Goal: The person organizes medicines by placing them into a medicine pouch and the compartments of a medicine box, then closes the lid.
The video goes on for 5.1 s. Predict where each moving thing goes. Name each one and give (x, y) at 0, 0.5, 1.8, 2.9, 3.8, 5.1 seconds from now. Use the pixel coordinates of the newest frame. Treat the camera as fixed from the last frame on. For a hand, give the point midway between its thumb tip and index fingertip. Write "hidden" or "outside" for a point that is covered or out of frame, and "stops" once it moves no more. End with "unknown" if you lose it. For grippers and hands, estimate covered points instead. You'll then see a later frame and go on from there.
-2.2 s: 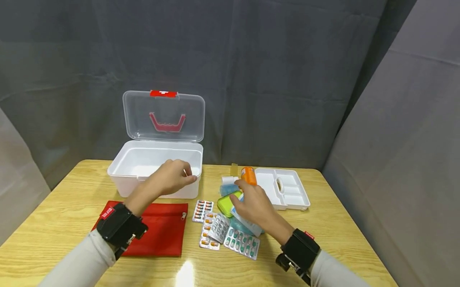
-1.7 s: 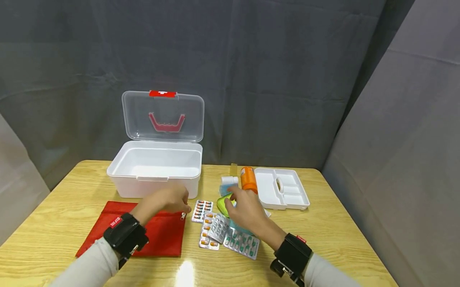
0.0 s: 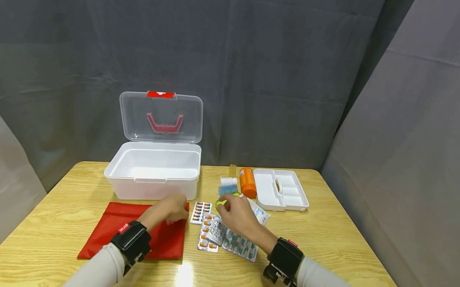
red zippered medicine pouch: (140, 231) (161, 235) (187, 239) (197, 224) (199, 228) (198, 232)
left hand: (190, 215) (200, 215) (205, 210) (212, 191) (229, 201) (236, 207)
right hand: (226, 201) (216, 205) (229, 210) (241, 200) (239, 198) (238, 198)

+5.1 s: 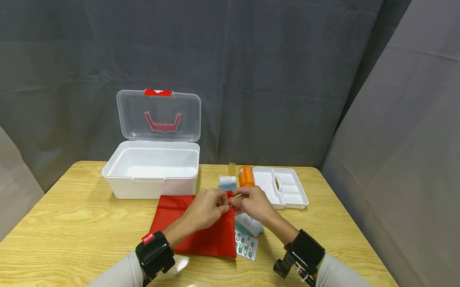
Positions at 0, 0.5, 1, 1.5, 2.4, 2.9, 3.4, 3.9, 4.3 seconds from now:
red zippered medicine pouch: (197, 231) (197, 230) (197, 228) (197, 228) (206, 219) (208, 217) stops
left hand: (235, 206) (231, 207) (221, 209) (216, 209) (179, 199) (167, 196) (174, 193) (203, 180) (215, 182)
right hand: (236, 197) (238, 198) (241, 200) (240, 199) (255, 195) (257, 194) (255, 191) stops

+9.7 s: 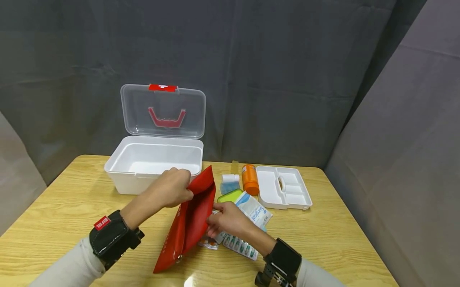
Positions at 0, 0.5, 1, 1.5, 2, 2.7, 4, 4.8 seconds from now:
red zippered medicine pouch: (189, 220) (187, 222) (188, 222) (185, 221) (184, 219) (187, 213) (187, 207) (188, 207)
left hand: (195, 190) (204, 195) (198, 194) (199, 196) (196, 204) (197, 198) (195, 191) (194, 191)
right hand: (211, 214) (211, 214) (213, 215) (208, 216) (208, 213) (209, 209) (226, 209) (216, 212)

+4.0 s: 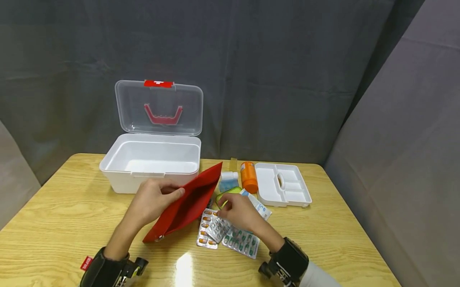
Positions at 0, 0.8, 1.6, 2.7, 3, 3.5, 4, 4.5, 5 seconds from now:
silver blister pack of small pills: (218, 229) (218, 229) (215, 229) (215, 192) (207, 195) (203, 201) (202, 204) (196, 200) (195, 199)
right hand: (225, 208) (214, 211) (229, 221) (233, 187) (224, 189) (214, 197) (216, 199) stops

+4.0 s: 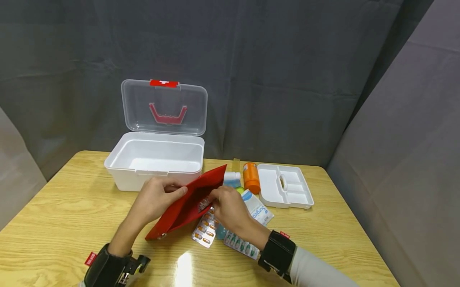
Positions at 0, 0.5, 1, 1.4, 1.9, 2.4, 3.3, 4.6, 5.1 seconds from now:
silver blister pack of small pills: (205, 203) (199, 199) (198, 198) (197, 198) (197, 198) (197, 198) (197, 198) (197, 198) (192, 202)
blister pack of orange capsules: (207, 227) (207, 227) (207, 227) (207, 227) (207, 227) (205, 228) (210, 225) (221, 198) (207, 192)
right hand: (219, 199) (219, 198) (221, 197) (222, 205) (217, 215) (215, 222) (219, 213) (233, 184) (224, 184)

